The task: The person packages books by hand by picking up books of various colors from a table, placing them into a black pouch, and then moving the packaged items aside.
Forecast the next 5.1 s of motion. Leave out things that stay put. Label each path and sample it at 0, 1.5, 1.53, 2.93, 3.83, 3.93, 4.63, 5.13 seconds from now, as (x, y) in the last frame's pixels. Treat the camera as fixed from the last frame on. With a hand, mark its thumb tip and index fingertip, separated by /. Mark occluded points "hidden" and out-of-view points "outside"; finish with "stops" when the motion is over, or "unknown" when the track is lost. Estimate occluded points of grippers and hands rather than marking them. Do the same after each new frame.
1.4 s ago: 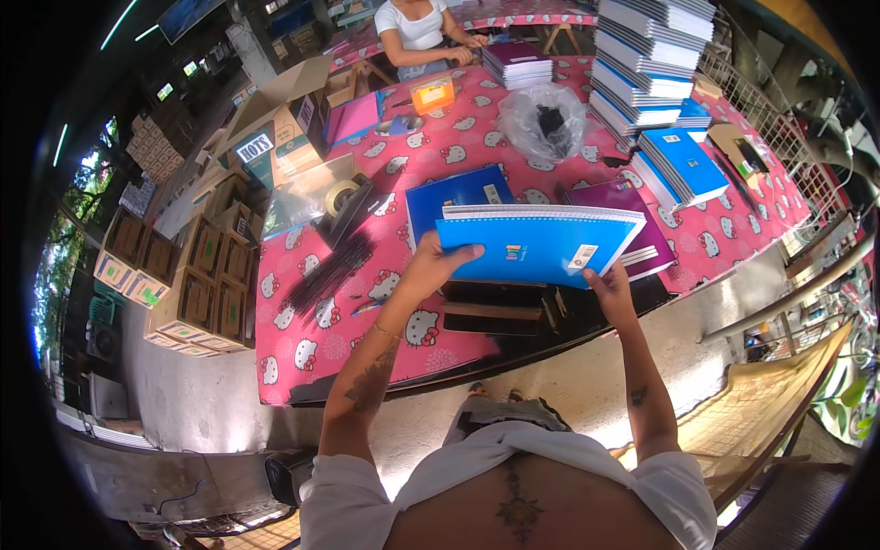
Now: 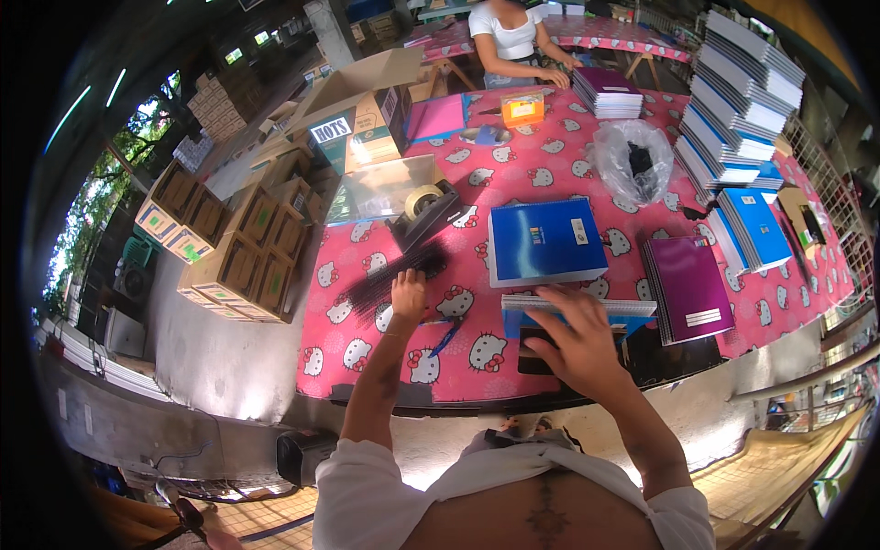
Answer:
light blue notebook: (605, 316) (573, 315) (573, 315) (573, 315) (582, 320) (582, 318) (584, 312) (586, 310)
left hand: (420, 286)/(420, 273) (361, 524)/(388, 533) (366, 525)/(392, 533) (419, 304)/(416, 293) (482, 327)/(480, 296) (479, 321)/(476, 291) (494, 306)/(492, 300) (495, 295)/(493, 294)
right hand: (536, 346)/(535, 309) (655, 530)/outside (658, 529)/outside (561, 485)/(546, 482) (507, 312)/(508, 300) (509, 311)/(509, 301) (518, 301)/(518, 292) (518, 299)/(517, 290)

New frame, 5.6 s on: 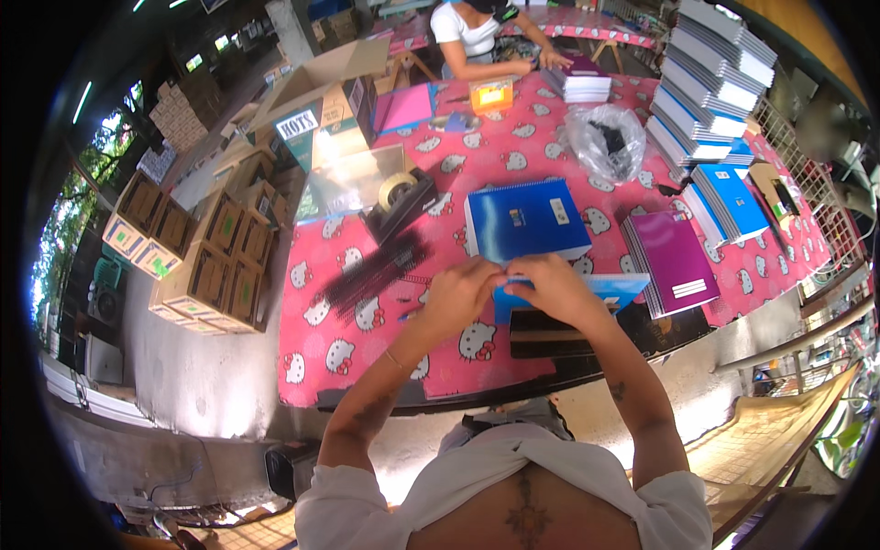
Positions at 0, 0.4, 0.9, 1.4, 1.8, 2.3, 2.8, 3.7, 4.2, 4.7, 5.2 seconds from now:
light blue notebook: (580, 291) (579, 290) (574, 288) (565, 284) (570, 282) (586, 290) (572, 284) (556, 285) (558, 295) (566, 340) (572, 338)
blue-handled pliers: (410, 312) (410, 312) (410, 312) (410, 312) (410, 312) (410, 312) (410, 312) (410, 312) (410, 312) (434, 319) (477, 334)
black notebook holder: (553, 334) (553, 334) (553, 334) (553, 334) (553, 334) (553, 334) (553, 334) (553, 334) (553, 334) (529, 365) (537, 343)
left hand: (500, 285)/(497, 269) (503, 294)/(503, 269) (520, 301)/(493, 258) (522, 303)/(503, 257) (532, 299)/(524, 251) (550, 294)/(543, 273) (557, 287)/(544, 238) (588, 311)/(595, 256) (588, 363)/(588, 319) (434, 334)/(422, 304) (455, 325)/(475, 323)
right hand: (511, 290)/(510, 276) (533, 293)/(530, 282) (539, 284)/(535, 272) (558, 285)/(547, 267) (554, 290)/(545, 266) (605, 301)/(602, 263) (595, 294)/(586, 275) (589, 296)/(582, 280) (590, 305)/(586, 299) (513, 371)/(508, 353) (499, 295)/(509, 286)

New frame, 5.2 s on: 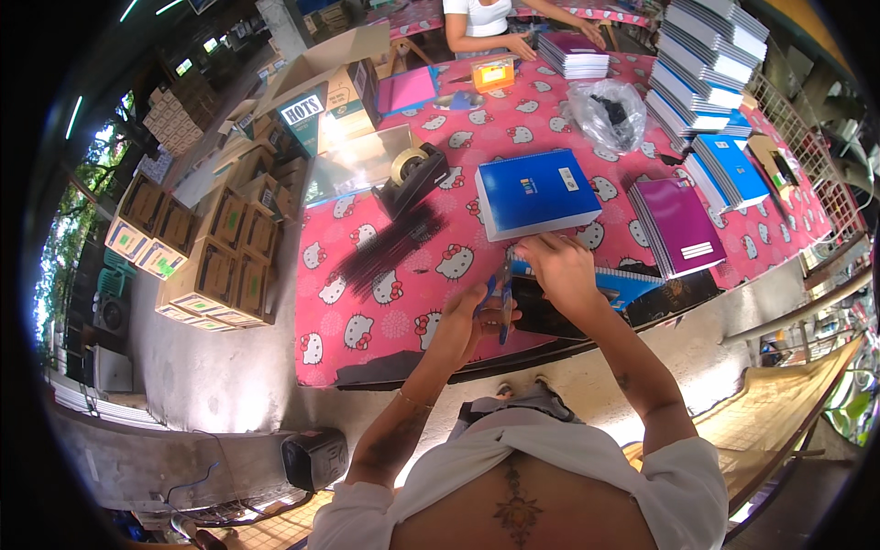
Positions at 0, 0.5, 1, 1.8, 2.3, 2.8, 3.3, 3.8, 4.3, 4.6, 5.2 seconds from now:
light blue notebook: (598, 285) (596, 279) (590, 266) (670, 233) (684, 221) stops
dark blue notebook: (538, 191) (538, 191) (538, 191) (538, 190) (530, 186) (532, 184) (536, 189) (603, 244) (606, 275) (559, 278) (582, 263)
blue-handled pliers: (499, 296) (503, 292) (459, 288) (445, 301) (437, 309) stops
left hand: (479, 286)/(497, 285) (481, 278)/(505, 280) (458, 303)/(462, 279) (536, 222)/(539, 202) (537, 216)/(538, 209) (544, 207)/(543, 203) (545, 216)/(543, 205) (552, 211)/(555, 196) (559, 252)/(563, 235) (517, 283)/(503, 253) (433, 221)/(427, 213)
right hand: (521, 253)/(530, 245) (527, 260)/(535, 253) (595, 262)/(601, 241) (693, 212)/(699, 207) (621, 207)/(610, 213) (598, 210)/(596, 211) (577, 178)/(575, 177) (643, 285)/(649, 263) (628, 309)/(634, 292) (587, 299)/(606, 280) (514, 264)/(517, 243)

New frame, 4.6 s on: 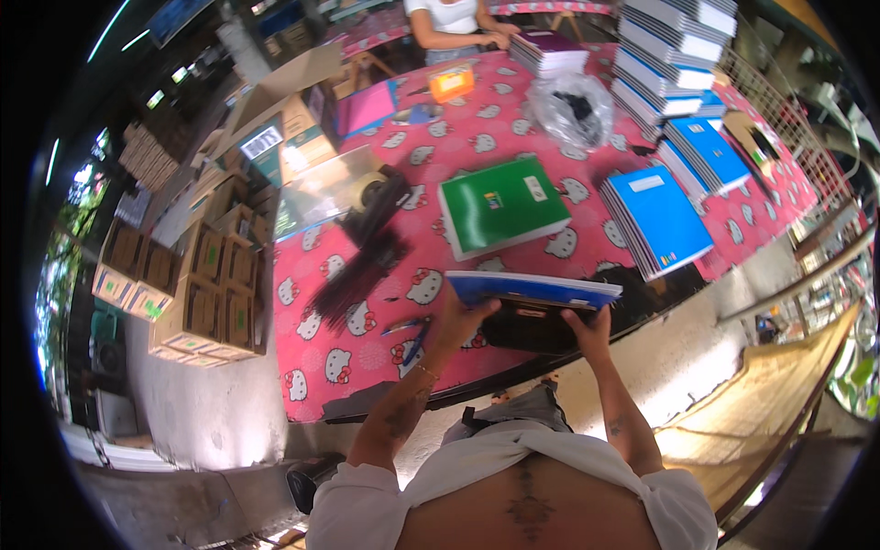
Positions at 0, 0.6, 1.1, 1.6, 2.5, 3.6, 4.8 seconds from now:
dark blue notebook: (533, 290) (544, 282) (538, 284) (534, 285) (507, 285) (530, 269) (545, 269)
left hand: (488, 302)/(472, 272) (396, 247)/(389, 240) (444, 287)/(443, 272) (443, 278)/(436, 272) (470, 278)/(462, 252) (496, 305)/(485, 266) (538, 282)/(525, 245)
right hand: (563, 311)/(582, 289) (476, 290)/(476, 269) (471, 275)/(469, 268) (469, 279)/(466, 272) (511, 271)/(505, 262) (533, 266)/(530, 254) (567, 284)/(560, 270)

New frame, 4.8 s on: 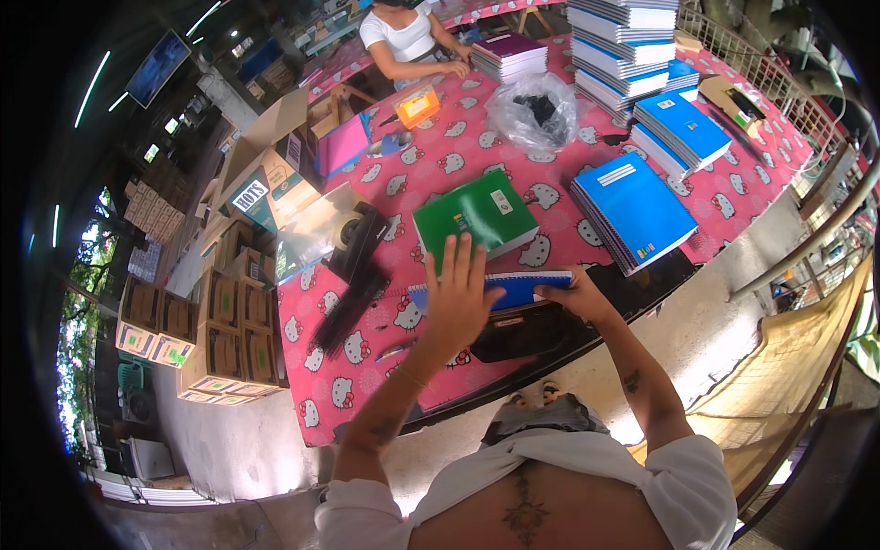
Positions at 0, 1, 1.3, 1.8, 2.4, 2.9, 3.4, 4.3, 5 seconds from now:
dark blue notebook: (498, 290) (485, 289) (484, 295) (512, 297) (544, 290) (539, 292) (518, 293) (628, 209) (637, 212)
blue-handled pliers: (399, 351) (399, 351) (399, 351) (399, 351) (450, 344) (455, 326) (414, 340) (394, 348) (394, 348)
black notebook holder: (520, 333) (520, 333) (520, 333) (541, 311) (517, 319) stops
left hand: (505, 299)/(486, 265) (544, 284)/(518, 233) (561, 297)/(540, 245) (495, 333)/(493, 322) (439, 342)/(446, 331) (429, 316)/(448, 315) (422, 345)/(414, 325) (606, 215)/(589, 190) (672, 367)/(672, 365)
right hand: (538, 295)/(531, 282) (539, 294)/(529, 275) (540, 295)/(532, 275) (531, 375)/(529, 355) (466, 295)/(469, 281) (467, 293)/(470, 281) (490, 289)/(485, 263) (683, 228)/(681, 215) (683, 393)/(683, 388)

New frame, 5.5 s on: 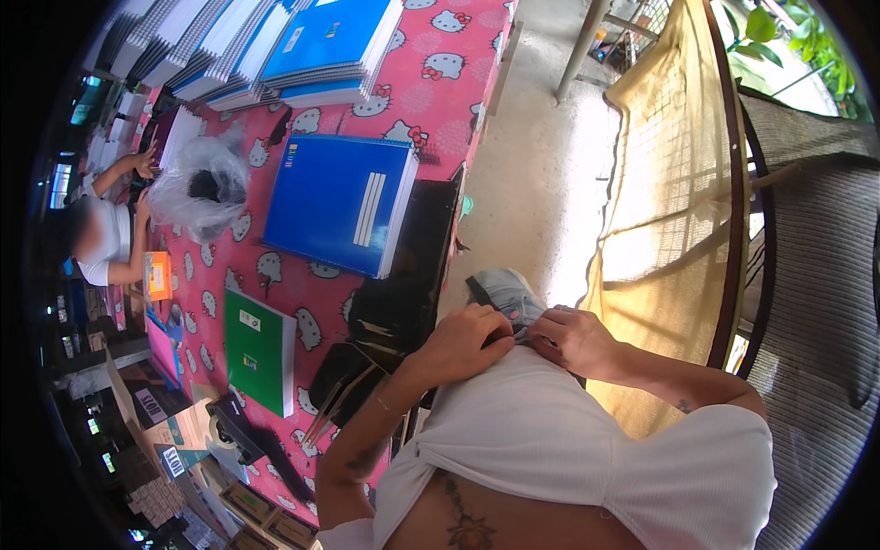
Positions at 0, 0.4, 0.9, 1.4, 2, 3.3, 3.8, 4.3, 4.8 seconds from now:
green notebook: (257, 351) (257, 351) (257, 351) (257, 351) (257, 351) (253, 346) (256, 408) (305, 389) (314, 393)
left hand: (507, 337)/(503, 332) (507, 338)/(502, 331) (506, 319)/(502, 319) (467, 343)/(466, 339) (396, 405)/(400, 402) (278, 371)/(272, 362) (253, 467)/(222, 448) (290, 449)/(275, 434) (302, 455)/(291, 445)
right hand: (536, 346)/(537, 338) (536, 350)/(530, 340) (548, 351)/(541, 346) (530, 343)/(523, 336) (468, 389)/(465, 380) (300, 359)/(291, 331) (285, 369)/(270, 360) (344, 351)/(333, 346) (352, 353)/(337, 349)

